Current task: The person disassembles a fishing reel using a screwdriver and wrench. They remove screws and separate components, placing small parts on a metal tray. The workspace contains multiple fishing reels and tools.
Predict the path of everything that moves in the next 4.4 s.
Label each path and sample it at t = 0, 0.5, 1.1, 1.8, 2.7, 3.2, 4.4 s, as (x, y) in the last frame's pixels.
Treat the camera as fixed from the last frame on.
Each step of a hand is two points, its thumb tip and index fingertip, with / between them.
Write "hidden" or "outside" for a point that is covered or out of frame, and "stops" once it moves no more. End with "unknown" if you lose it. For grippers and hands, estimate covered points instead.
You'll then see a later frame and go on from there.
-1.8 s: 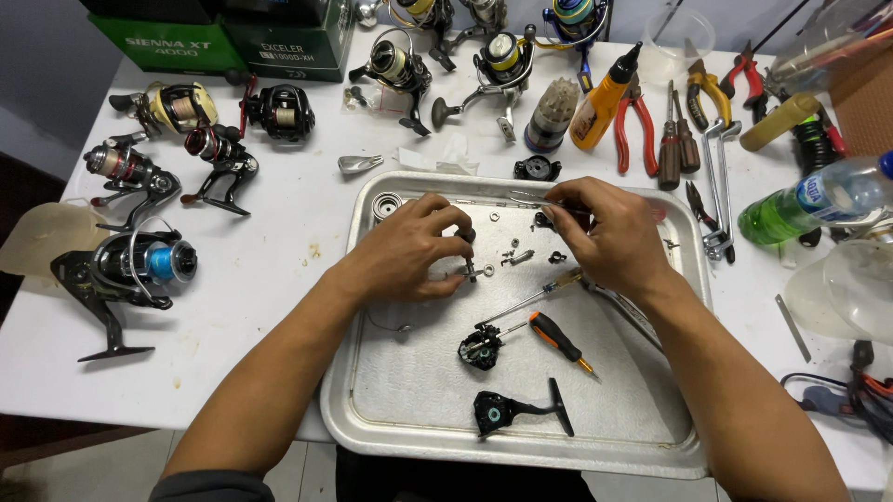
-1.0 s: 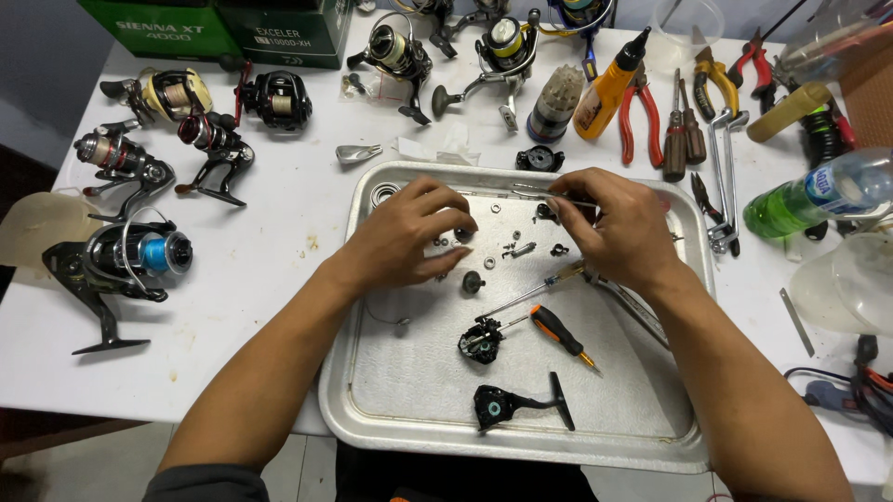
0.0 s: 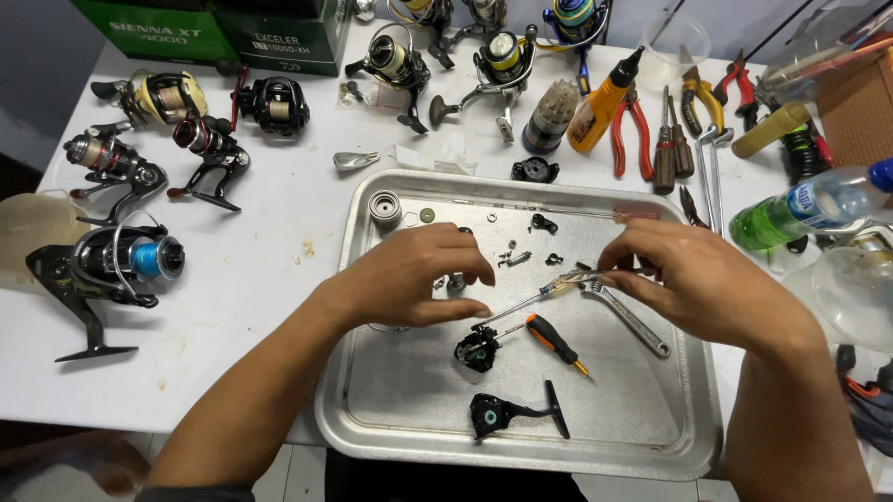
black reel body housing: (476, 350) (476, 350) (479, 352) (459, 260) (482, 287) stops
metal tweezers: (600, 275) (586, 324) hidden hidden (586, 314) stops
thin metal reel shaft: (507, 332) (507, 332) hidden hidden (506, 257) stops
left hand: (487, 313)/(486, 287) (487, 308)/(471, 289) (492, 280)/(479, 262) (430, 185)/(502, 210) (487, 231)/(518, 222) (493, 238)/(523, 223) (483, 231)/(520, 221)
right hand: (608, 284)/(604, 272) (593, 323)/(607, 302) (489, 382)/(487, 321) (468, 284)/(454, 215) (523, 227)/(520, 254) (521, 240)/(519, 258) (519, 237)/(517, 249)

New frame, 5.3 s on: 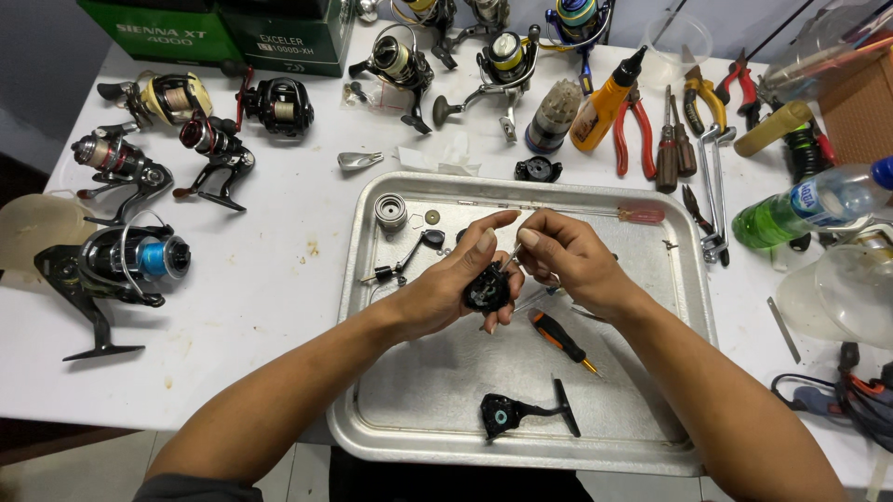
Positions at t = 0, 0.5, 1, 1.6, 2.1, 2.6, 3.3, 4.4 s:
black reel body housing: (486, 289) (486, 289) (485, 292) (484, 292) (486, 293) (458, 241) (436, 226) (484, 269)
thin metal reel shaft: (509, 261) (509, 260) (509, 263) (486, 295) (485, 300) (460, 306) stops
left hand: (488, 233)/(520, 221) (494, 236)/(516, 217) (496, 239)/(517, 218) (496, 242)/(522, 224) (504, 255)/(521, 217) (448, 206)/(456, 173) (416, 194)/(432, 157) (472, 235)/(491, 186)
right hand: (525, 232)/(520, 248) (518, 240)/(513, 254) (520, 242)/(515, 262) (501, 268)/(504, 293) (504, 253)/(498, 253) (505, 244)/(502, 244) (509, 254)/(511, 247) (468, 296)/(497, 224)

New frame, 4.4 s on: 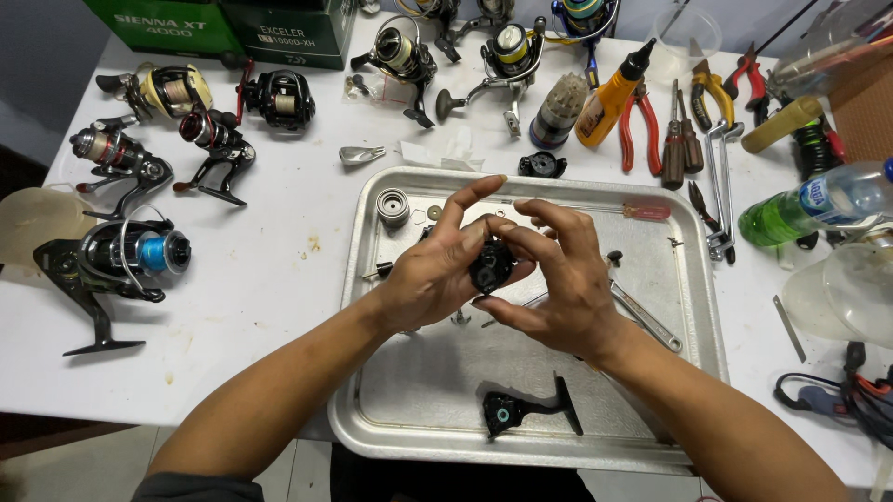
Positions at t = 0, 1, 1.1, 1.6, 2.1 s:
black reel body housing: (490, 265) (524, 257) stops
left hand: (478, 230)/(498, 180) (500, 247)/(518, 227) (497, 253)/(515, 226) (499, 282)/(510, 233) (502, 280)/(508, 219)
right hand: (473, 292)/(504, 220) (531, 280)/(531, 223) (536, 277)/(535, 218) (548, 267)/(537, 233) (541, 267)/(532, 229)

